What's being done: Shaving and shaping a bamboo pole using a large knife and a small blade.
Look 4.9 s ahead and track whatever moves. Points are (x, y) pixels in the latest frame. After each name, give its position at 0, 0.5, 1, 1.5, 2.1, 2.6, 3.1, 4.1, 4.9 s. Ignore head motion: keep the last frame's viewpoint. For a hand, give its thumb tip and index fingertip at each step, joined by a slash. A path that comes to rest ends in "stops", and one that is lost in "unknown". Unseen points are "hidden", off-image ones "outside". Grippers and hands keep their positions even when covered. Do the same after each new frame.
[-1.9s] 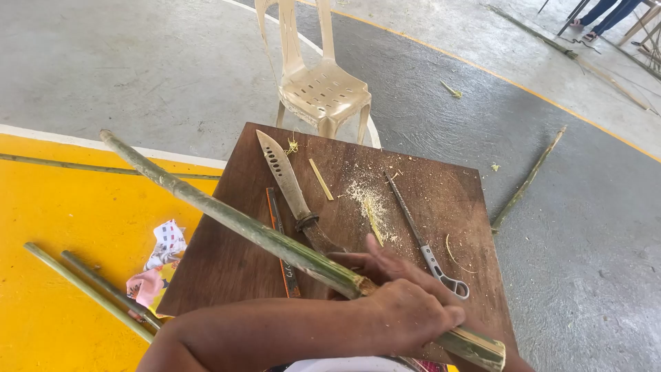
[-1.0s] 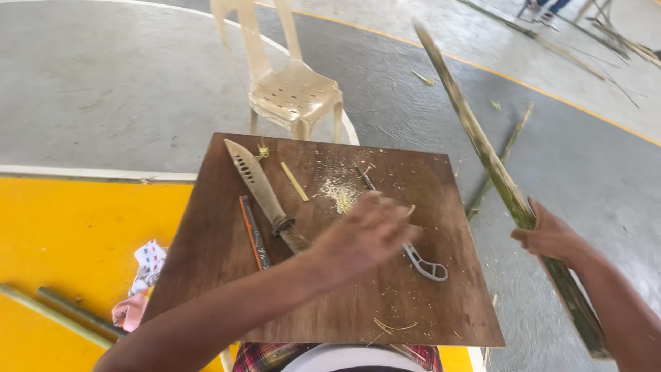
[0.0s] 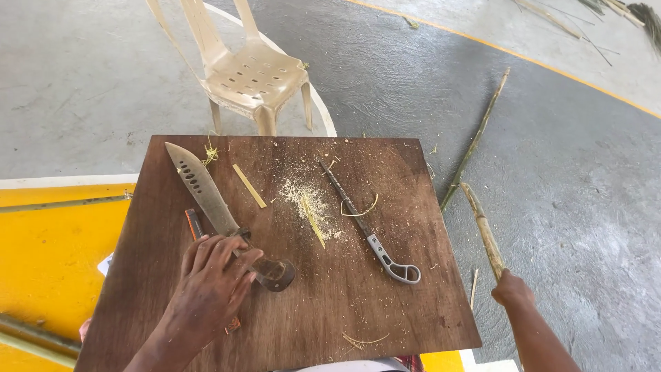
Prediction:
thick shaved bamboo pole: (500, 271) (513, 277) (527, 256) (530, 252) (536, 253) (549, 293) (525, 341) (561, 345) (539, 232)
left hand: (254, 278)/(258, 251) (252, 279)/(256, 252) (249, 282)/(256, 252) (250, 283)/(253, 257) (250, 287)/(254, 258) (255, 292)/(259, 263) (275, 297)/(281, 268) (275, 329)/(284, 294) (285, 368)/(282, 326)
right hand: (500, 292)/(504, 277) (515, 296)/(516, 274) (538, 272)/(530, 259) (541, 266)/(533, 251) (542, 262)/(545, 254) (584, 329)/(564, 299) (556, 366)/(521, 332) (583, 371)/(549, 333) (535, 242)/(537, 234)

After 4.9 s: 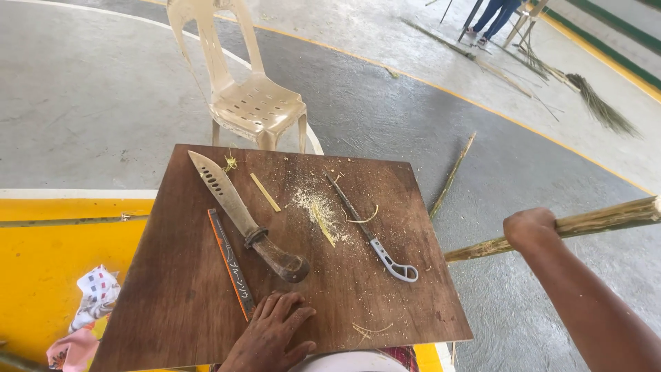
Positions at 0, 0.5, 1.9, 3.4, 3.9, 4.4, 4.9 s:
thick shaved bamboo pole: (527, 238) (503, 208) (485, 183) (491, 354) outside (463, 371) (463, 367)
left hand: (314, 346)/(309, 310) (335, 327)/(334, 295) (558, 154)/(551, 136) outside (385, 310)/(392, 288) (294, 309)/(301, 291) (289, 311)/(296, 294)
right hand: (524, 245)/(525, 239) (498, 219)/(499, 211) (427, 208)/(433, 201) unknown

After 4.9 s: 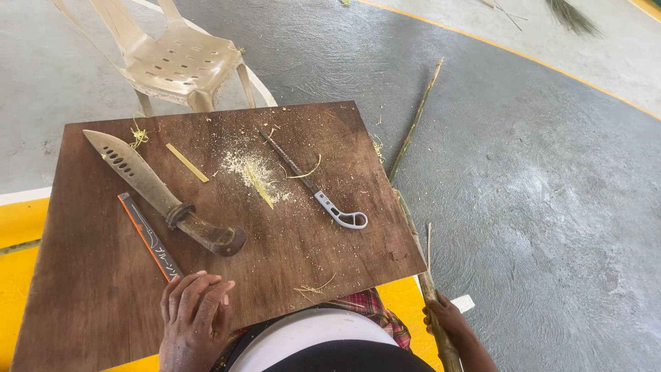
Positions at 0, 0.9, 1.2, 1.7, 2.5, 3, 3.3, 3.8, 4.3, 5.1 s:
thick shaved bamboo pole: (433, 308) (431, 302) (427, 276) (454, 288) (471, 334) (486, 223) (446, 151) (394, 159) (418, 190) (448, 188)
thin green bamboo pole: (412, 128) (412, 128) (412, 128) (407, 135) (405, 183) (425, 176) stops
left hand: (224, 299)/(228, 281) (227, 300)/(230, 282) (227, 301)/(230, 282) (228, 299)/(231, 281) (225, 305)/(227, 285) (253, 293)/(259, 274) (338, 271)/(347, 245) (418, 170)/(422, 120) (472, 157)/(464, 145) (578, 149)/(570, 136)
right hand: (428, 299)/(435, 288) (425, 282)/(422, 281) (422, 260)/(421, 260) (447, 286)/(450, 269) (484, 351)/(480, 331) (478, 210)/(460, 206) (446, 145)/(424, 155) (391, 150)/(382, 142) (404, 205)/(412, 187) (422, 183)/(430, 175)

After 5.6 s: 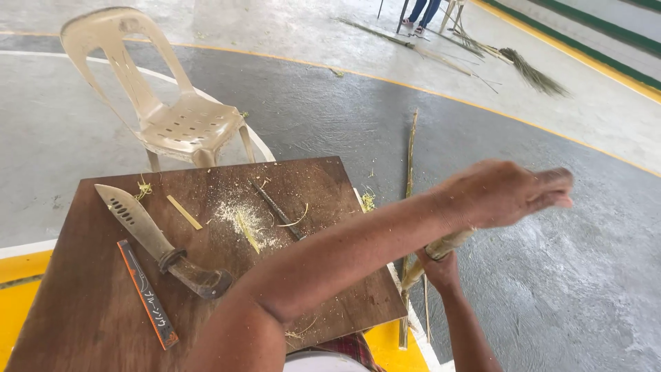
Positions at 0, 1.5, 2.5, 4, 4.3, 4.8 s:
thick shaved bamboo pole: (434, 250) (443, 290) hidden hidden hidden hidden
left hand: (561, 202)/(558, 188) (567, 189)/(562, 182) (509, 215)/(513, 199) (497, 199)/(497, 182) (489, 192)/(491, 179) (509, 191)/(519, 174)
right hand: (416, 244)/(419, 239) (415, 294)/(422, 300) (412, 208)/(420, 198) (443, 302)/(452, 291) (444, 299)/(453, 289) (425, 258)/(434, 251)

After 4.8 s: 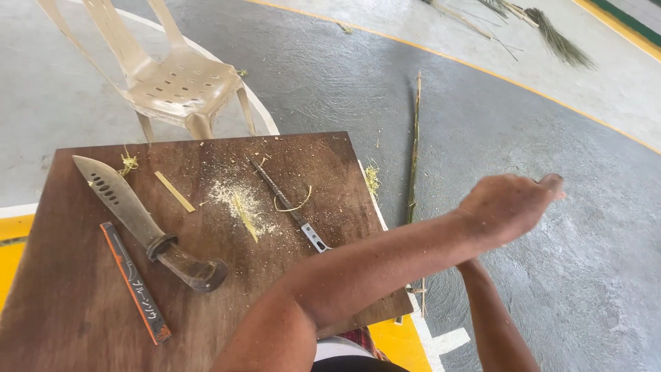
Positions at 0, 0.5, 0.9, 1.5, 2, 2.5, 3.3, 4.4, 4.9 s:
thick shaved bamboo pole: hidden (411, 231) (323, 159) (191, 208) (129, 294) (94, 299) outside (53, 292) (55, 261)
large knife with perforated blade: (148, 232) (148, 232) (148, 232) (148, 232) (148, 232) (148, 232) (125, 249) (70, 257) (70, 257)
small saw with grey handle: (303, 223) (303, 223) (303, 223) (303, 223) (303, 223) (303, 223) (303, 223) (303, 223) (314, 244)
left hand: (539, 200)/(553, 181) (354, 99)/(368, 91) outside outside outside (5, 354)/outside outside (17, 319)/outside (69, 275)/(47, 245)
right hand: (428, 253)/(438, 246) (401, 231)/(415, 224) (328, 164)/(332, 145) (149, 236)/(138, 223) (76, 334)/(75, 316) (78, 340)/(74, 292) (147, 306)/(147, 266) (258, 261)/(260, 237) (323, 267)/(325, 236)

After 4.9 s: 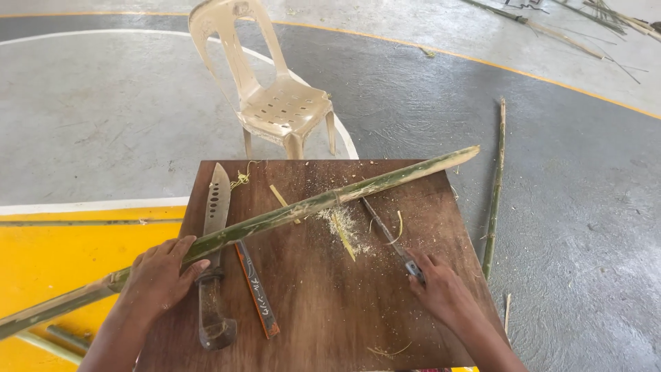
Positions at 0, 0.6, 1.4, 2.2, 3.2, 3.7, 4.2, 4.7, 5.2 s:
thick shaved bamboo pole: (196, 249) (238, 232) (241, 252) (237, 246) (173, 264) (168, 262) (186, 252) (170, 277) (186, 296)
large knife with perforated blade: (212, 253) (212, 253) (212, 253) (212, 253) (170, 248) (215, 252) (277, 246) (279, 246) (286, 249)
small saw with grey handle: (404, 256) (483, 271) (513, 209) (474, 184) (413, 206) (411, 217) (422, 220) (368, 209) (386, 223)
orange and black saw blade sleeve: (254, 283) (254, 283) (254, 283) (254, 283) (254, 283) (264, 296) (279, 306) (284, 308) (285, 314)
left hand: (206, 261)/(191, 236) (308, 225)/(307, 191) (287, 252)/(293, 229) (384, 239)/(386, 207) (180, 221)/(163, 208) (232, 239)/(226, 233) (287, 229)/(276, 227) (288, 227)/(275, 230) (306, 254)/(287, 223)
right hand: (413, 279)/(415, 250) (490, 309)/(492, 298) (490, 228)/(512, 219) (452, 198)/(459, 206) (405, 222)/(422, 228) (405, 239)/(415, 232) (409, 242)/(422, 232) (351, 232)/(366, 215) (374, 239)/(377, 240)

